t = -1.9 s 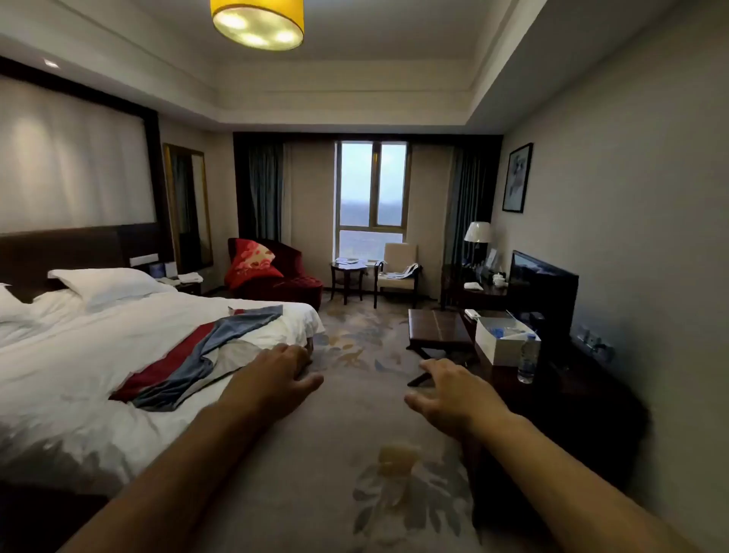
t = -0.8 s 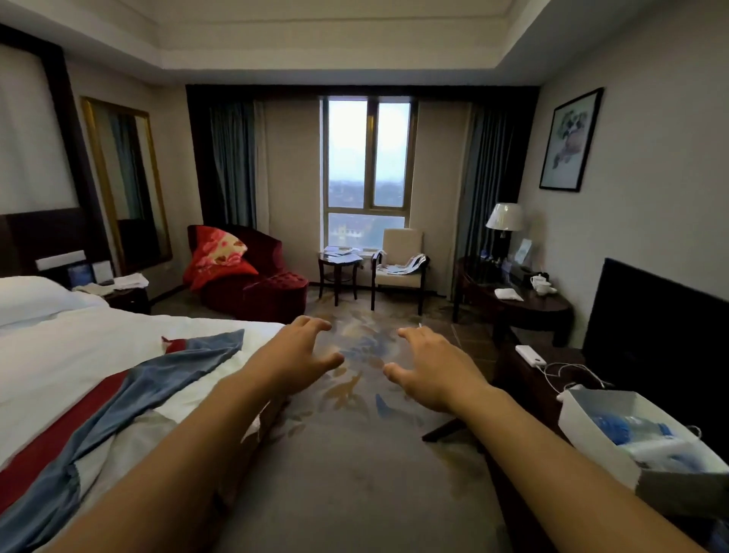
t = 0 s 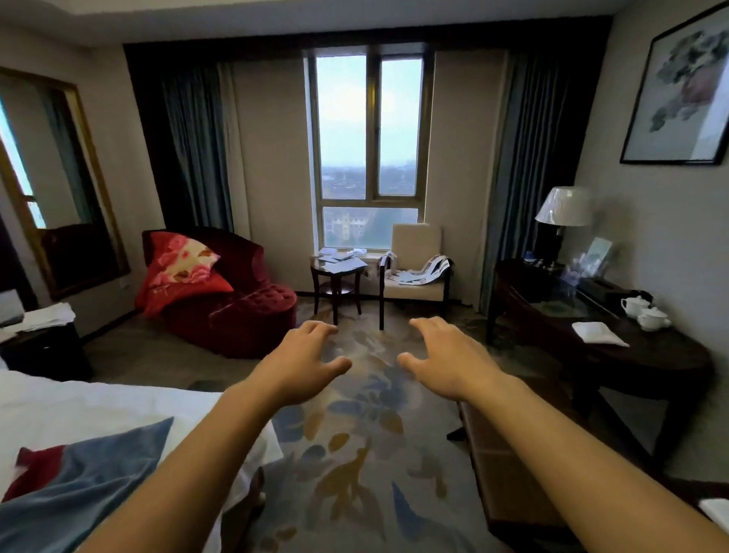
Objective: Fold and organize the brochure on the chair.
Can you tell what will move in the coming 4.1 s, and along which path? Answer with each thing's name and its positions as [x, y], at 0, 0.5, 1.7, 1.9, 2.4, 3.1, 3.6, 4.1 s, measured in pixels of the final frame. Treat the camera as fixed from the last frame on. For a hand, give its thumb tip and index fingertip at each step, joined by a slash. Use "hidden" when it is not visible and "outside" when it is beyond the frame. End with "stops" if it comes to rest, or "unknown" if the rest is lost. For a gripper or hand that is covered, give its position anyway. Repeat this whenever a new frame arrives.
left hand: [354, 350]/[339, 318] [378, 256]/[376, 244] [400, 222]/[399, 220] [402, 222]/[400, 221] [411, 229]/[410, 229] [419, 240]/[417, 241] [417, 251]/[415, 253] [420, 248]/[418, 250]
right hand: [393, 345]/[408, 310] [394, 257]/[401, 241] [405, 225]/[409, 222] [407, 227]/[410, 225] [417, 233]/[419, 231] [431, 251]/[432, 250] [438, 256]/[449, 254] [436, 259]/[441, 254]

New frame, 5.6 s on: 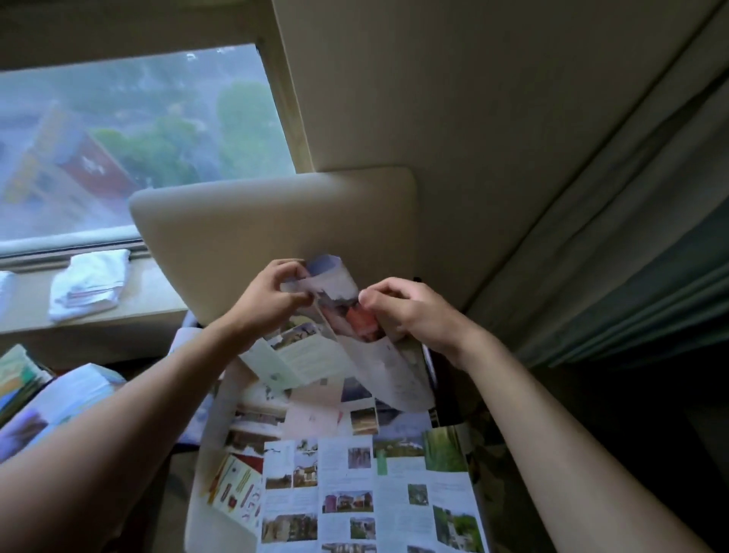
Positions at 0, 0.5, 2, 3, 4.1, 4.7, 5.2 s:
pale teal brochure with statue cover: [342, 336] [308, 333] [256, 398] [242, 377] [194, 412] [183, 442] [238, 403]
left hand: [305, 301]/[309, 290] [251, 304]/[246, 295] [227, 321]/[205, 315] [161, 277]/[173, 297] [178, 338]/[179, 311] [199, 281]/[224, 317] [240, 361]/[237, 348]
right hand: [348, 307]/[356, 305] [279, 267]/[265, 258] [242, 303]/[225, 301] [257, 340]/[232, 333] [235, 359]/[202, 318] [170, 380]/[163, 359] [293, 371]/[307, 308]

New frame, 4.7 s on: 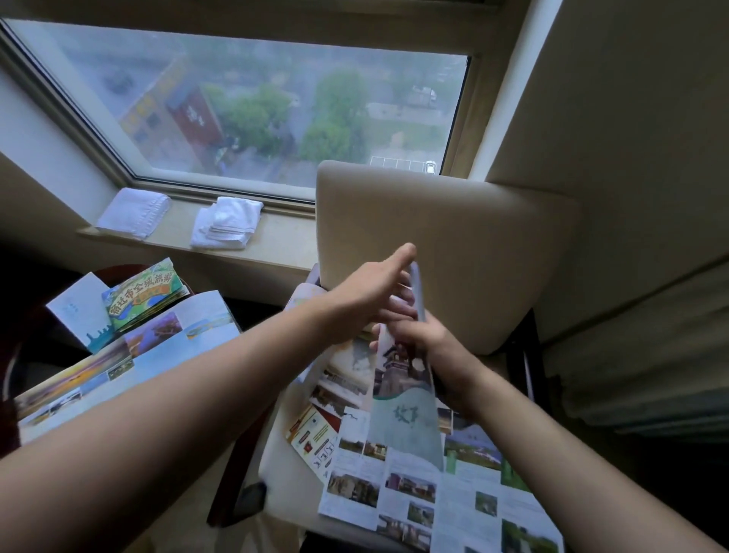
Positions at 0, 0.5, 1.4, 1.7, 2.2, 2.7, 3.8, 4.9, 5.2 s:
pale teal brochure with statue cover: [404, 382] [397, 365] [406, 410] [388, 410] stops
pink brochure with red gate cover: [325, 371] [325, 371] [325, 371] [325, 371] [243, 286] [211, 286] hidden hidden hidden
left hand: [410, 254]/[412, 289] [391, 329]/[388, 318] [392, 405]/[392, 385] [353, 335]/[351, 314] [289, 340]/[287, 324] [287, 322]/[295, 321] [339, 224]/[337, 219] [323, 256]/[329, 242] [329, 276]/[330, 272]
right hand: [387, 329]/[371, 310] [433, 353]/[456, 302] [422, 401]/[430, 376] [361, 350]/[375, 330] [289, 331]/[311, 314] [316, 326]/[330, 307] [408, 243]/[389, 244] [415, 222]/[388, 193] [432, 228]/[398, 214]

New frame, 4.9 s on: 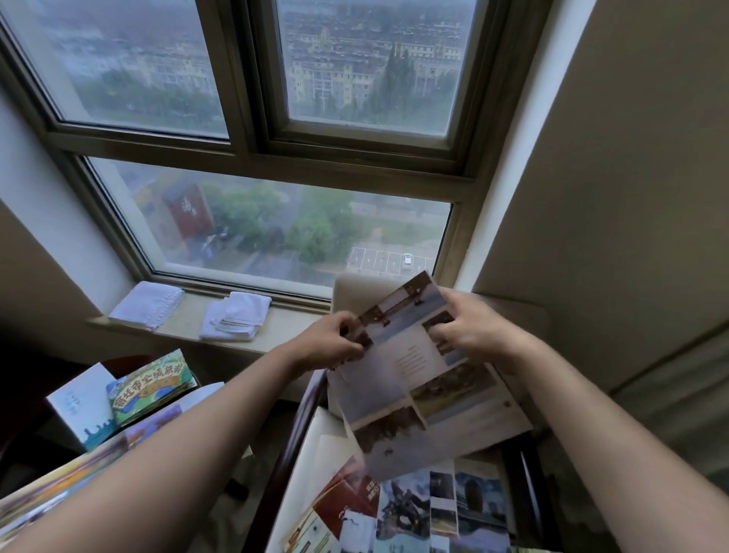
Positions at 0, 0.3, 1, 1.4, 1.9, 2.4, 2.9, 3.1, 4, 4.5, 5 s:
pink brochure with red gate cover: [421, 382] [403, 391] [397, 375] [405, 395] [418, 413] [409, 406] [395, 405] [419, 407] [398, 550] [379, 513] [409, 511]
left hand: [355, 356]/[360, 344] [358, 373]/[361, 370] [369, 384]/[356, 352] [385, 370]/[385, 361] [351, 339]/[373, 356] [407, 359]/[407, 347] [409, 370]/[414, 369] [401, 383]/[395, 359] [379, 492]/[372, 481] [363, 497]/[362, 486] [389, 492]/[386, 487]
right hand: [434, 334]/[413, 312] [443, 337]/[416, 324] [424, 332]/[419, 335] [431, 339]/[419, 340] [459, 329]/[450, 333] [426, 349]/[413, 352] [402, 361]/[397, 370] [438, 366]/[420, 369] [421, 523]/[415, 507] [402, 509]/[404, 500] [421, 502]/[432, 488]

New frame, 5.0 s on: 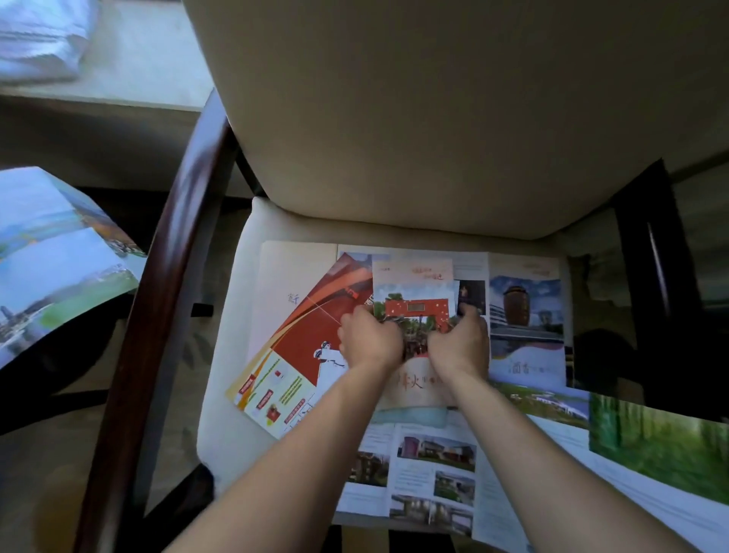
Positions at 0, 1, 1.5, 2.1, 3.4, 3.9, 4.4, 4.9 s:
pink brochure with red gate cover: [413, 331] [412, 299] [404, 315] stops
green brochure with blossom cover: [490, 468] [490, 468] [490, 468] [555, 524] hidden hidden hidden hidden
left hand: [383, 320]/[378, 310] [346, 337]/[327, 313] [462, 434]/[478, 383] [502, 407]/[491, 393] unknown
right hand: [436, 327]/[453, 305] [440, 313]/[454, 290] [520, 409]/[511, 378] [572, 416]/[554, 389] unknown

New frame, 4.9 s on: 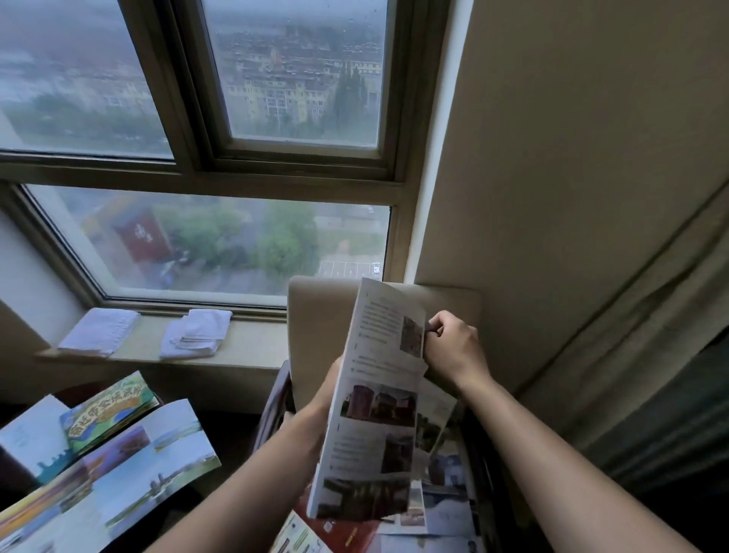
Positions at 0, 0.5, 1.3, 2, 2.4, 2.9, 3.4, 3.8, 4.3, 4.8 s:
green brochure with blossom cover: [378, 405] [367, 400] [375, 387] [368, 394] [326, 412] [343, 436] [331, 417] [315, 425] [340, 412] [351, 426]
left hand: [364, 349]/[377, 361] [290, 371]/[307, 362] [321, 352]/[318, 339] [334, 351]/[337, 347] [280, 353]/[285, 348] [342, 365]/[355, 378] [297, 387]/[300, 377] [266, 399]/[280, 391] [338, 384]/[354, 387] [329, 416]/[330, 404]
right hand: [429, 332]/[425, 341] [430, 347]/[425, 347] [402, 337]/[394, 341] [406, 335]/[425, 320] [416, 349]/[377, 373] [358, 357]/[344, 380] [406, 372]/[368, 398] [371, 398]/[361, 400] [341, 380]/[325, 393] [370, 398]/[363, 391]

